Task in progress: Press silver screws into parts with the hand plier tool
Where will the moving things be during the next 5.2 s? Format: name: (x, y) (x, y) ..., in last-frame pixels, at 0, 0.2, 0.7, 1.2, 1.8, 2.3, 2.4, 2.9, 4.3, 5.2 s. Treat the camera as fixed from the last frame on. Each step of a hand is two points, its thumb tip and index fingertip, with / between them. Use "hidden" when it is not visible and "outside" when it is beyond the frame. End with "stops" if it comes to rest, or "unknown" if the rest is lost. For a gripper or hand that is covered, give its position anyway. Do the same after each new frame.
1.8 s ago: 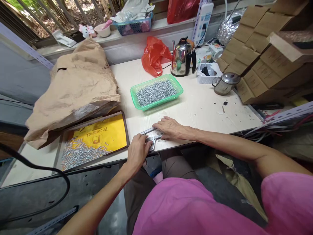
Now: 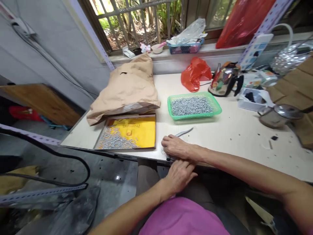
silver hand press pliers: (175, 145) (175, 147) (175, 147) (176, 146) (177, 145) (176, 144) (178, 144) (185, 144) (175, 148) (178, 145)
left hand: (195, 174)/(196, 165) (155, 152)/(159, 150) (135, 138)/(134, 142) (171, 148)/(168, 154) (172, 151)/(167, 155) (171, 148)/(168, 152) (176, 148)/(173, 145) (183, 147)/(182, 144) (132, 141)/(133, 145) (174, 149)/(168, 154)
right hand: (166, 154)/(169, 154) (165, 137)/(164, 138) (188, 124)/(185, 123) (191, 150)/(189, 151) (189, 152)/(187, 144) (186, 151)/(186, 137) (186, 150)/(187, 139) (187, 148)/(188, 145) (184, 106)/(182, 102) (188, 148)/(188, 149)

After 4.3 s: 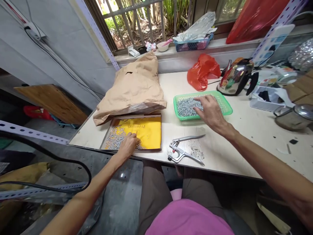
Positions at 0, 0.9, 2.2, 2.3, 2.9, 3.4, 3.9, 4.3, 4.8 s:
silver hand press pliers: (183, 151) (186, 147) (187, 146) (189, 146) (196, 146) (196, 144) (181, 147) stops
left hand: (138, 141)/(139, 145) (181, 151)/(176, 156) (180, 153)/(174, 158) (183, 151)/(179, 152) (193, 150)/(193, 142) (193, 149)/(193, 141) (208, 170)/(208, 156) (196, 178)/(197, 170) (135, 140)/(136, 144)
right hand: (194, 107)/(192, 102) (197, 151)/(196, 152) (195, 153)/(196, 140) (195, 152)/(196, 141) (198, 151)/(199, 144) (197, 149)/(197, 140) (189, 135)/(187, 135) (170, 152)/(171, 154) (196, 115)/(193, 110)

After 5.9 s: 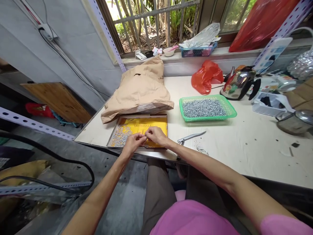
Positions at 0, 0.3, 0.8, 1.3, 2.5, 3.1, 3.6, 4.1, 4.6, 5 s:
silver hand press pliers: (186, 145) (186, 145) (186, 145) (191, 146) (193, 145) (192, 144) (200, 143) (203, 145) (190, 145) (187, 148)
small silver screw: (146, 136) (145, 137) (161, 140) (182, 150) (185, 152) (185, 152) hidden hidden hidden hidden
left hand: (149, 137)/(145, 139) (148, 139)/(145, 140) (163, 143)/(160, 142) (184, 149)/(181, 152) (190, 153)/(181, 156) (190, 152)/(181, 156) (196, 149)/(198, 139) (198, 148)/(197, 144) (205, 162)/(207, 153) (213, 177)/(214, 163)
right hand: (147, 135)/(146, 138) (146, 135)/(145, 139) (165, 138)/(160, 136) (205, 153)/(201, 153) (201, 153)/(196, 134) (199, 152)/(199, 140) (200, 152)/(198, 139) (202, 150)/(202, 147) (206, 142)/(206, 141) (189, 146)/(189, 146)

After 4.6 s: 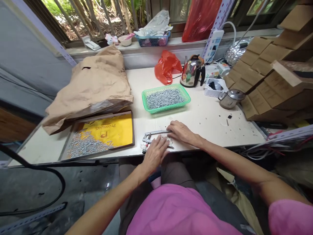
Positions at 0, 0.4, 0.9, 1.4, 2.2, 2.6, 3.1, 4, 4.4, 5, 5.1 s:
silver hand press pliers: (152, 138) (147, 143) (150, 144) (152, 139) (156, 140) (155, 140) (156, 140) (162, 134) (160, 134) (151, 137) (151, 139)
small silver screw: hidden hidden hidden (130, 139) (148, 146) (148, 146) (148, 146) hidden hidden hidden hidden
left hand: (167, 150)/(169, 142) (173, 162)/(174, 150) (106, 143)/(110, 145) (129, 139)/(129, 141) (152, 146)/(145, 150) (153, 145)/(145, 150) (153, 146)/(144, 150) (160, 141)/(161, 130) (162, 136)/(159, 133) (166, 145)/(167, 136) (170, 149)/(171, 139)
right hand: (167, 132)/(169, 131) (153, 140)/(153, 139) (143, 120)/(142, 121) (160, 142)/(161, 139) (166, 144)/(166, 145) (164, 148)/(162, 130) (164, 145)/(161, 132) (164, 142)/(162, 128) (163, 135)/(164, 132) (164, 133)/(164, 130) (164, 128)/(164, 127)

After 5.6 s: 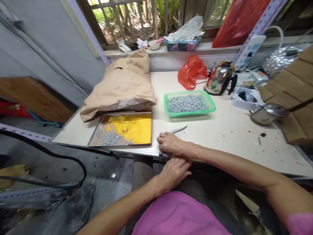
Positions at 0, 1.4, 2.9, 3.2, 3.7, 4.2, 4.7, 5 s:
silver hand press pliers: (169, 142) (171, 142) (174, 141) (172, 141) (172, 141) (179, 139) stops
left hand: (190, 174)/(191, 164) (164, 145)/(161, 148) (166, 149)/(163, 149) (166, 149)/(163, 149) (166, 148)/(162, 151) (178, 145)/(178, 134) (179, 141)/(177, 138) (179, 140)/(177, 137)
right hand: (162, 150)/(165, 151) (181, 147)/(181, 148) (179, 149)/(179, 136) (177, 149)/(177, 129) (178, 148)/(180, 136) (179, 146)/(179, 134) (181, 141)/(183, 138) (180, 140)/(182, 135)

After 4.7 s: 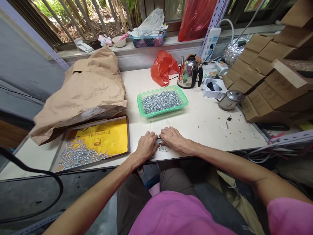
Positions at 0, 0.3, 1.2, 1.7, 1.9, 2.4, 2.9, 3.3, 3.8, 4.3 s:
silver hand press pliers: (159, 140) (159, 140) (147, 147) (146, 149) (146, 149) (149, 147) (154, 145) stops
small silver screw: hidden hidden hidden hidden hidden (141, 153) (147, 153) stops
left hand: (159, 144)/(157, 141) (159, 142)/(157, 140) (172, 172)/(171, 162) (103, 154)/(105, 158) (102, 150)/(103, 153) (141, 150)/(139, 155) (150, 151)/(144, 158) (151, 153)/(144, 159) stops
right hand: (161, 143)/(163, 139) (161, 142)/(162, 137) (143, 156)/(146, 156) (144, 116)/(142, 116) (155, 103)/(151, 98) (163, 150)/(163, 149) (167, 145)/(166, 146) (167, 145)/(167, 146) (168, 145)/(167, 147) (164, 149)/(159, 130)

